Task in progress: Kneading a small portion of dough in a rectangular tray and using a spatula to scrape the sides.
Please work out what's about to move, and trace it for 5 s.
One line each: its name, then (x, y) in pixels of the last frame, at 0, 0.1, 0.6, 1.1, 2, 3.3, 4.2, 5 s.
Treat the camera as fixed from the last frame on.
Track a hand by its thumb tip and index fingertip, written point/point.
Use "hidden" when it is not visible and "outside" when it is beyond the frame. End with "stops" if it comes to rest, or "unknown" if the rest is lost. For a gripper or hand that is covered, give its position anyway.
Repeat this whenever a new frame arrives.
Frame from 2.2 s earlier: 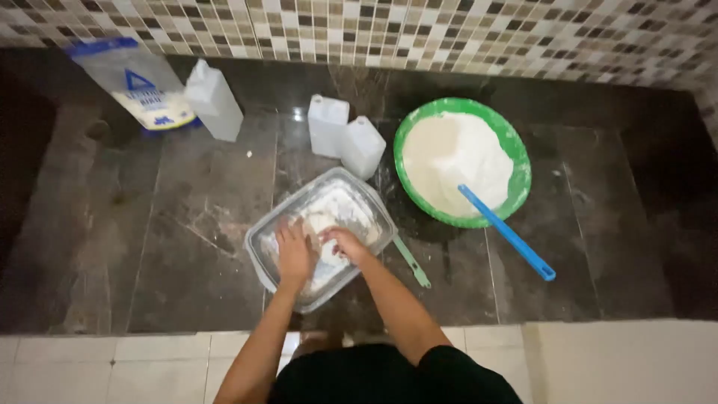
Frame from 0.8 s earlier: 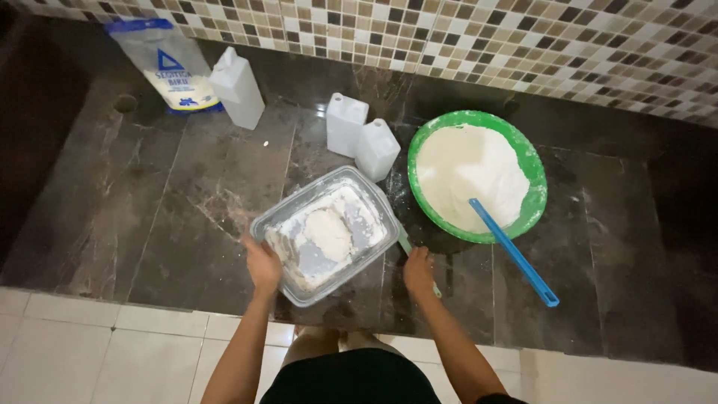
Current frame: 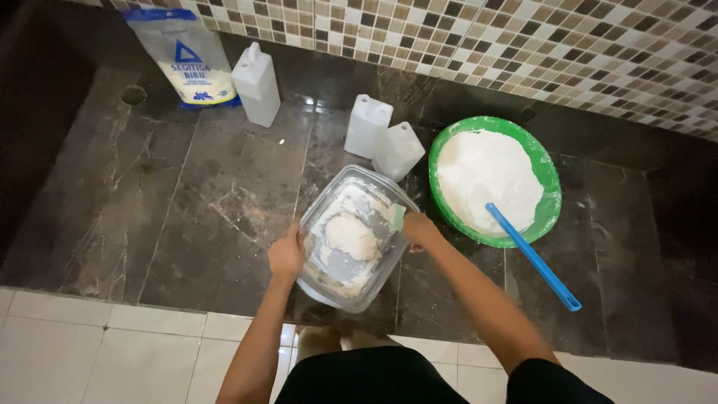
mint green spatula: (405, 224) (400, 226) (402, 231) (393, 213) (405, 191) (365, 192) (380, 178) (368, 184)
left hand: (299, 236)/(300, 227) (298, 235)/(299, 227) (299, 233)/(298, 220) (298, 234)/(299, 219) (300, 228)/(299, 216) (304, 212)/(310, 210) (282, 230)/(287, 235) (283, 231)/(289, 238)
right hand: (405, 235)/(407, 239) (399, 240)/(402, 244) (399, 246)/(399, 250) (393, 227)/(395, 228) (395, 199)/(391, 192) (378, 210)/(357, 209) (407, 202)/(386, 196) (390, 200)/(366, 197)

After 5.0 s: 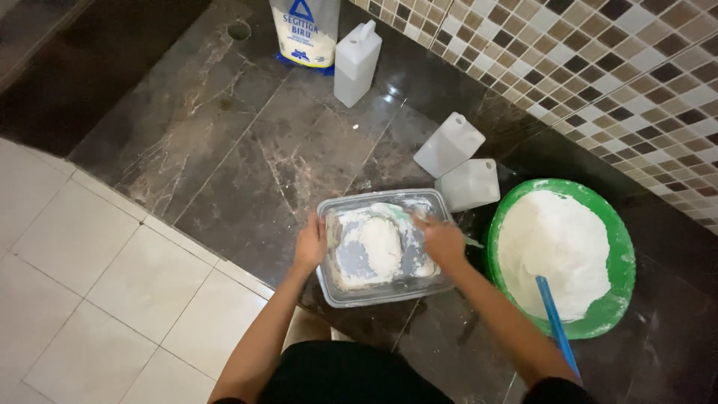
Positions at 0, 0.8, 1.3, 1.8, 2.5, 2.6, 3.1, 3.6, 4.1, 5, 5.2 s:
clear rectangular plastic tray: (385, 247) (385, 254) (385, 254) (383, 258) (384, 257) (386, 256) (384, 258) (390, 248) (393, 243) (386, 229) (388, 230)
mint green spatula: (430, 226) (383, 222) (384, 223) (375, 220) (375, 234) (375, 241) (379, 262) (401, 269) (398, 267) (455, 220) (459, 217)
right hand: (436, 231)/(414, 217) (390, 226)/(366, 220) (389, 237)/(370, 232) (381, 232)/(367, 233) (382, 240)/(372, 243) (385, 258)/(372, 258) (391, 270)/(369, 264) (387, 284)/(384, 277) (391, 277)/(397, 276) (451, 224)/(454, 229) (463, 215)/(467, 222)

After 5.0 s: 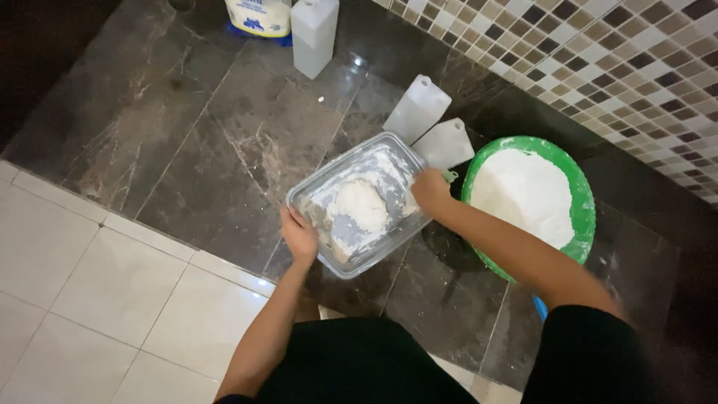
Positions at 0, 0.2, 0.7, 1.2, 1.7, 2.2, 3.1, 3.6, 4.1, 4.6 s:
mint green spatula: (429, 189) (432, 185) (443, 186) (442, 195) (414, 209) (345, 237) (342, 261) (347, 270) (341, 260) (342, 266)
left hand: (290, 211)/(294, 211) (291, 210)/(297, 212) (289, 212)/(298, 217) (289, 211)/(298, 218) (335, 222)/(328, 202) (360, 227)/(354, 227) (346, 250)/(354, 253) (359, 270)/(365, 277) (342, 252)/(351, 261) (346, 258)/(355, 266)
right hand: (426, 192)/(428, 197) (436, 183)/(440, 189) (441, 194)/(444, 191) (436, 198)/(442, 197) (398, 224)/(394, 200) (364, 227)/(371, 213) (350, 208)/(362, 211) (368, 202)/(369, 202) (376, 203)/(379, 199) (363, 198)/(357, 194)

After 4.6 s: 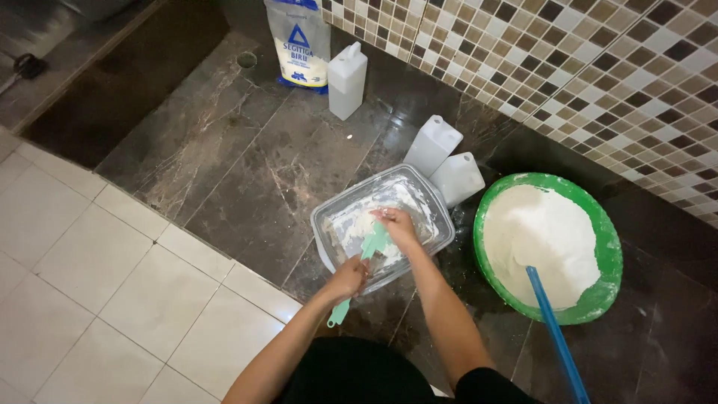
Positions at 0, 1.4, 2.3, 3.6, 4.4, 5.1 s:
lump of white dough: (381, 232) (381, 232) (381, 232) (381, 232) (368, 214) (370, 216)
mint green spatula: (358, 273) (336, 252) (343, 258) (340, 263) (274, 227) (281, 220)
left hand: (362, 265)/(370, 274) (342, 250)/(337, 250) (353, 256)/(351, 245) (351, 265)/(347, 257) (282, 227)/(273, 223) (291, 215)/(279, 209)
right hand: (382, 214)/(377, 210) (393, 230)/(398, 226) (382, 221)/(380, 214) (377, 225)/(371, 225) (363, 225)/(363, 207) (357, 226)/(356, 210)

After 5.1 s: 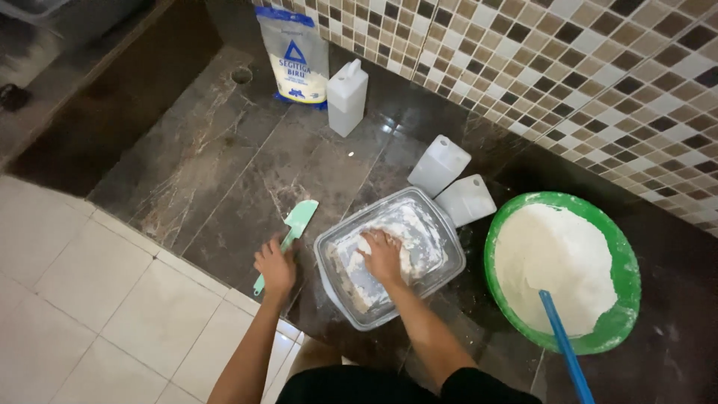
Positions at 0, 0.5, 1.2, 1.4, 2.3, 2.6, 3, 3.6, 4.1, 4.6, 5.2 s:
clear rectangular plastic tray: (389, 258) (399, 257) (399, 257) (397, 256) (394, 253) (395, 249) (393, 245) (396, 243) (399, 238) (399, 233) (403, 238)
lump of white dough: (379, 247) (412, 249) (412, 275) (407, 269) (408, 220) (396, 222) (392, 202) (386, 204) (372, 249) (378, 223) (390, 242)
left hand: (296, 243)/(282, 236) (331, 242)/(333, 242) (331, 241)/(333, 244) (332, 241)/(333, 244) (326, 245)/(329, 246) (328, 242)/(331, 245) (327, 243)/(329, 242) (330, 247)/(333, 245) stops
right hand: (364, 250)/(363, 233) (403, 254)/(399, 236) (412, 258)/(419, 238) (400, 258)/(404, 241) (399, 215)/(405, 211) (401, 255)/(389, 236) (377, 225)/(384, 211) (377, 217)/(385, 203) (363, 250)/(367, 239) (364, 219)/(367, 226) (416, 264)/(416, 237)

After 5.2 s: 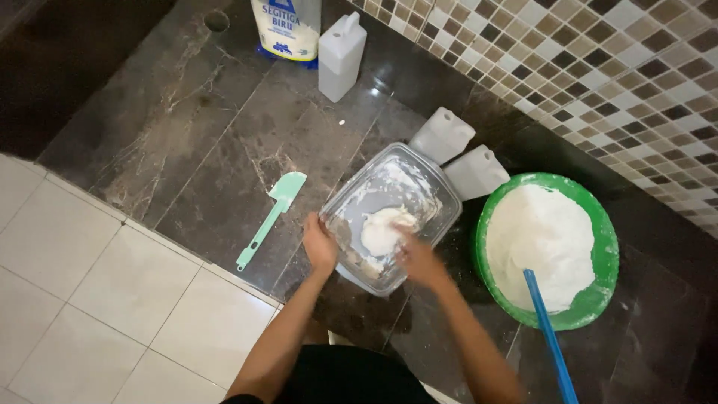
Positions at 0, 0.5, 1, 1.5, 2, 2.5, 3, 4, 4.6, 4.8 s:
clear rectangular plastic tray: (390, 218) (389, 219) (391, 225) (395, 234) (402, 236) (400, 240) (396, 239) (397, 237) stops
lump of white dough: (385, 231) (378, 239) (360, 265) (357, 259) (358, 257) (361, 258) (400, 245) (384, 242) (395, 250) (386, 251)
left hand: (320, 226)/(321, 225) (319, 224)/(322, 223) (322, 216)/(325, 218) (329, 212)/(333, 210) (342, 225)/(340, 199) (339, 214)/(344, 202) (336, 210)/(340, 198) (333, 212)/(337, 204) (334, 203)/(336, 201) (335, 202)/(336, 202)
right hand: (404, 246)/(404, 218) (378, 231)/(394, 222) (355, 250)/(348, 243) (346, 254)/(344, 245) (344, 270)/(351, 237) (351, 275)/(362, 240) (394, 251)/(406, 228) (349, 248)/(353, 242) (388, 230)/(394, 228) (364, 256)/(369, 249)

